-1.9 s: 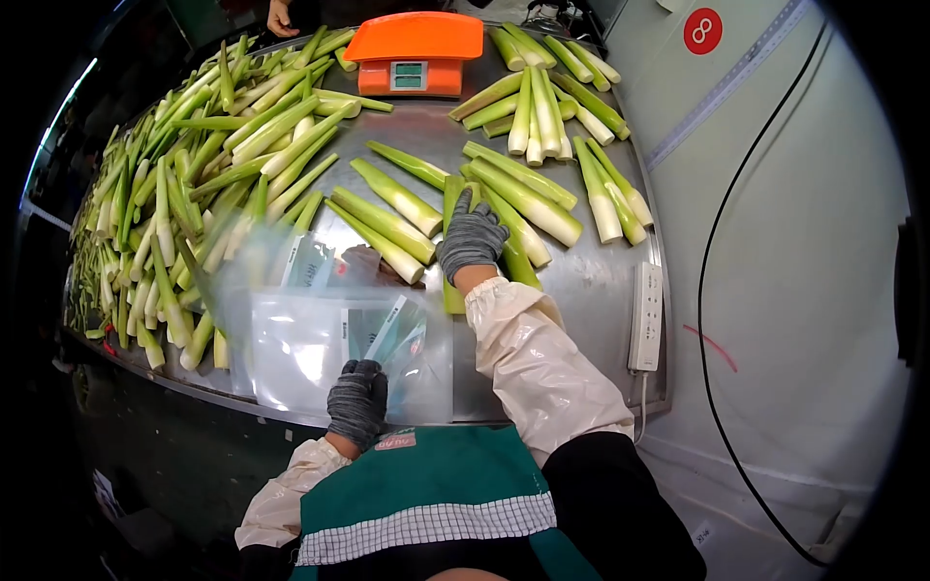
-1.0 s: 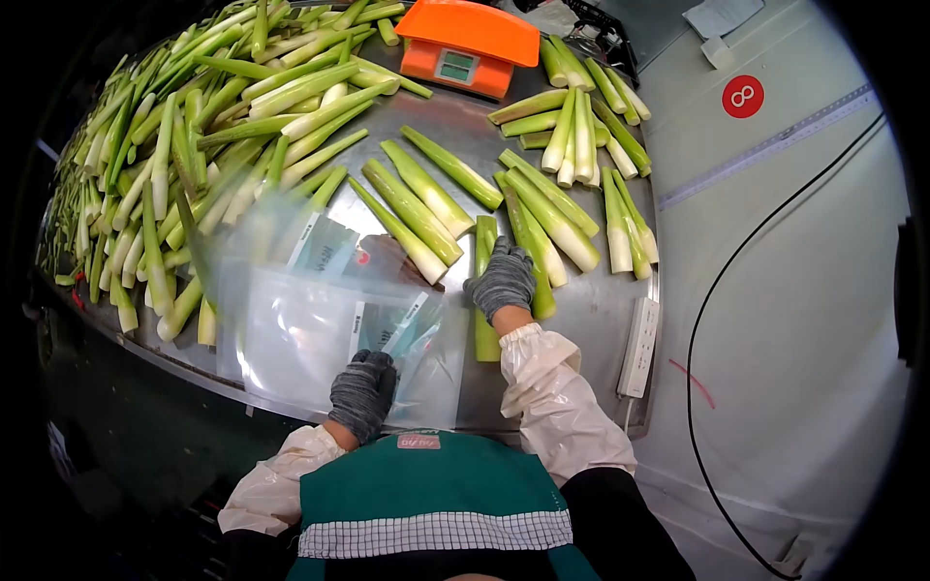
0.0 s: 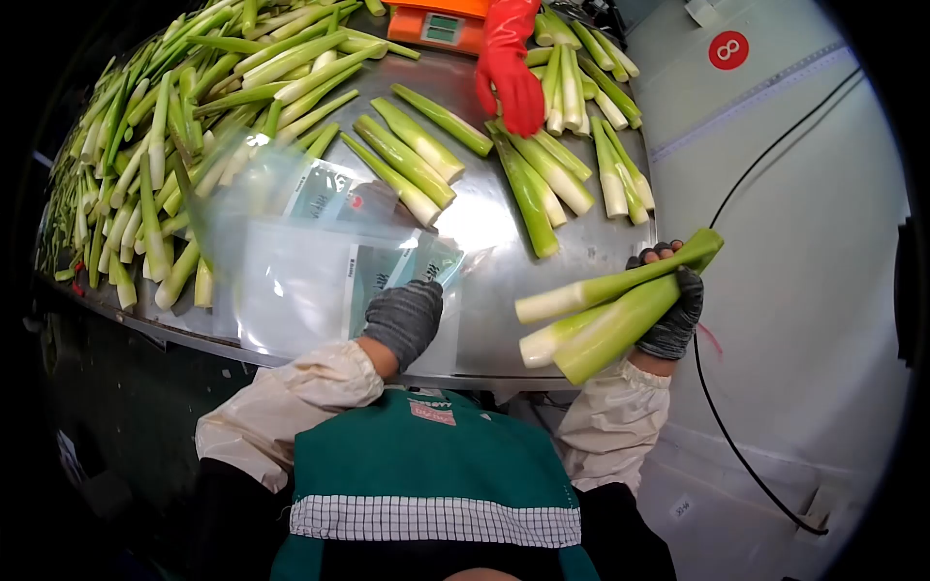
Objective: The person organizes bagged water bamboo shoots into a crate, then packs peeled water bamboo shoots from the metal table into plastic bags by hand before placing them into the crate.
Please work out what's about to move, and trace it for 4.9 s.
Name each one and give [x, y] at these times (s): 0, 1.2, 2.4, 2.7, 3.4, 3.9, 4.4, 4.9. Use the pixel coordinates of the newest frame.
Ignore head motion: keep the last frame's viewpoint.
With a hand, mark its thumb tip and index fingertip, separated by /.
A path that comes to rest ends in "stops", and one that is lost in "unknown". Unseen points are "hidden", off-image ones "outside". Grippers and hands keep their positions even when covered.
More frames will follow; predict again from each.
bunch of three water bamboo shoots: [618, 308] [512, 294] [462, 304] [453, 294] [438, 284] [436, 303] [431, 307] [435, 314]
clear printed plastic bag: [356, 283] [366, 289] [326, 288] [318, 289] [314, 292] [320, 294] [319, 293] [312, 294]
left hand: [434, 301]/[426, 300] [441, 323]/[441, 308] [404, 323]/[408, 309] [413, 330]/[417, 316] [389, 315]/[385, 312] [384, 327]/[378, 323] [389, 344]/[384, 335] [398, 304]/[387, 287]
right hand: [680, 271]/[674, 244] [567, 296]/[558, 289] [516, 307]/[506, 296] [499, 296]/[482, 279] [485, 309]/[486, 280] [503, 343]/[494, 311] [440, 344]/[437, 307] [514, 191]/[532, 181]

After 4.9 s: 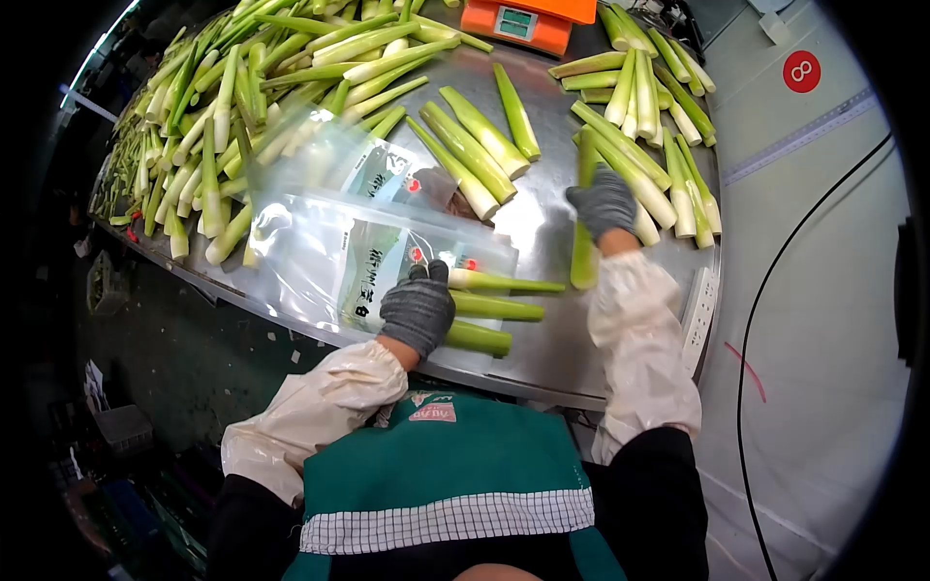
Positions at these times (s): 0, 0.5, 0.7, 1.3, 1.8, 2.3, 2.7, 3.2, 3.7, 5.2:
bunch of three water bamboo shoots: [472, 306] [472, 306] [472, 306] [472, 306] [459, 312] [462, 304] [468, 306] [501, 363] [599, 386] [514, 202]
single green water bamboo shoot: [584, 212] [521, 309] [483, 307] [465, 286] [462, 293] [470, 295] [472, 292] [481, 306] [553, 304] [543, 217]
clear printed plastic bag: [356, 270] [363, 269] [361, 263] [369, 266] [368, 271] [371, 266] [371, 272] [393, 296] [541, 304] [504, 233]
left hand: [441, 293]/[433, 275] [447, 284]/[438, 280] [453, 301]/[450, 287] [448, 345]/[440, 345] [441, 377]/[447, 365] [422, 330]/[431, 326] [425, 342]/[423, 332] [356, 328]/[355, 319] [449, 289]/[460, 283] [464, 192]/[461, 169]
right hand: [576, 194]/[596, 186] [560, 312]/[550, 303] [496, 307]/[483, 299] [509, 265]/[507, 229] [480, 275]/[466, 236] [469, 260]/[463, 248] [472, 256]/[469, 244] [515, 307]/[498, 299] [655, 270]/[649, 302] [574, 219]/[584, 201]

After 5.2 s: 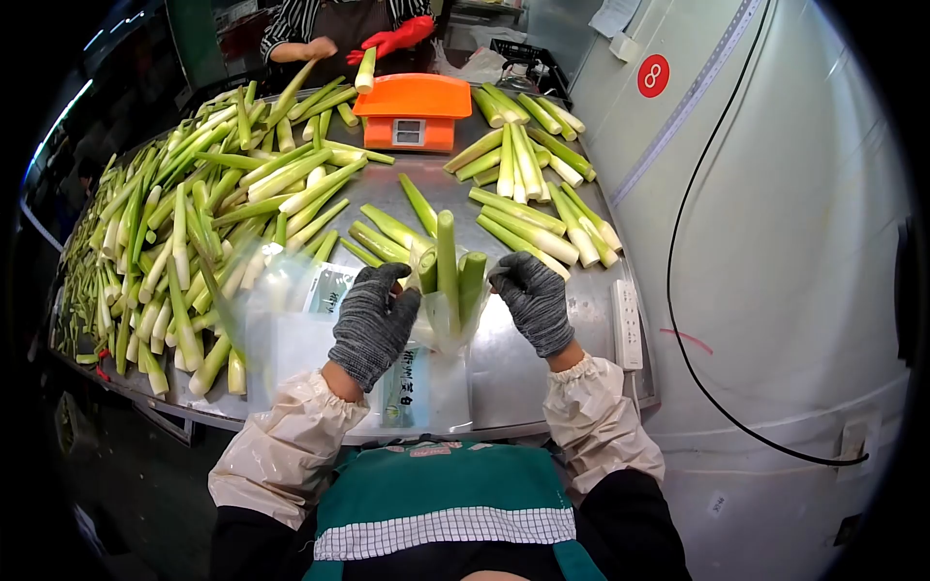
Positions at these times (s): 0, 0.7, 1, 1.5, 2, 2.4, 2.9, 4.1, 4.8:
bunch of three water bamboo shoots: [449, 283] [485, 277] [553, 281] [507, 341] [488, 335] [483, 335] [487, 331] outside hidden
single green water bamboo shoot: [471, 288] [518, 290] hidden hidden hidden hidden hidden hidden hidden
clear printed plastic bag: [448, 308] [484, 296] [530, 289] [507, 317] [498, 319] [490, 315] [487, 318] outside outside
left hand: [413, 286]/[406, 271] [422, 276]/[423, 269] [451, 215]/[453, 202] [462, 235]/[460, 217] [482, 245]/[477, 247] [482, 242]/[481, 236] [469, 237]/[474, 234] [526, 519]/[533, 518] [468, 484]/[481, 481]
right hand: [493, 283]/[496, 267] [556, 278]/[558, 274] [628, 260]/[632, 257] [637, 281]/[637, 270] [600, 281]/[593, 282] [538, 302]/[572, 279] [533, 322]/[535, 299] outside outside

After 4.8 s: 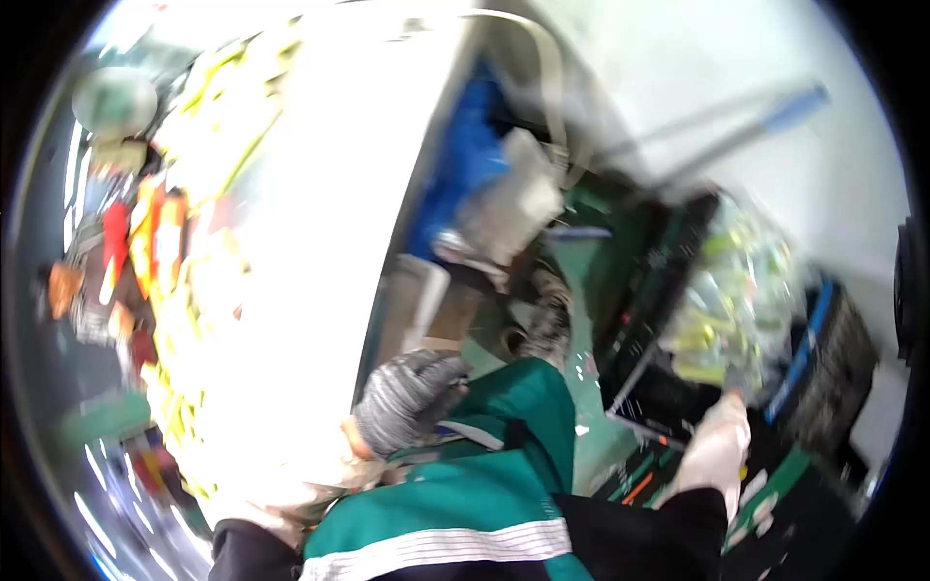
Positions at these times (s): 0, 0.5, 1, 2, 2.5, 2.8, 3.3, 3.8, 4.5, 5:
clear printed plastic bag: [250, 434] [250, 434] [234, 394] [228, 393] [193, 403] [201, 411] [183, 465] [175, 452] [149, 437] [157, 436]
pair of water bamboo shoots: hidden [237, 298] [237, 298] [237, 298] [237, 298] [237, 298] [235, 311] [167, 248] [252, 256] [268, 263]
left hand: [454, 390]/[462, 369] [296, 422]/[296, 414] [300, 412]/[287, 403] [323, 363]/[282, 340] [267, 353]/[264, 369] [273, 392]/[275, 385] [230, 459]/[229, 461] [214, 414]/[215, 415] [199, 385]/[192, 382] [205, 366]/[196, 349]
right hand: [739, 358]/[752, 349] [312, 352]/[277, 307] [308, 320]/[301, 311] [271, 309]/[281, 314] [236, 362]/[252, 354] [240, 385]/[256, 384] [216, 323]/[206, 313] [127, 267]/[129, 265] [184, 218]/[185, 215] [191, 239]/[204, 237]

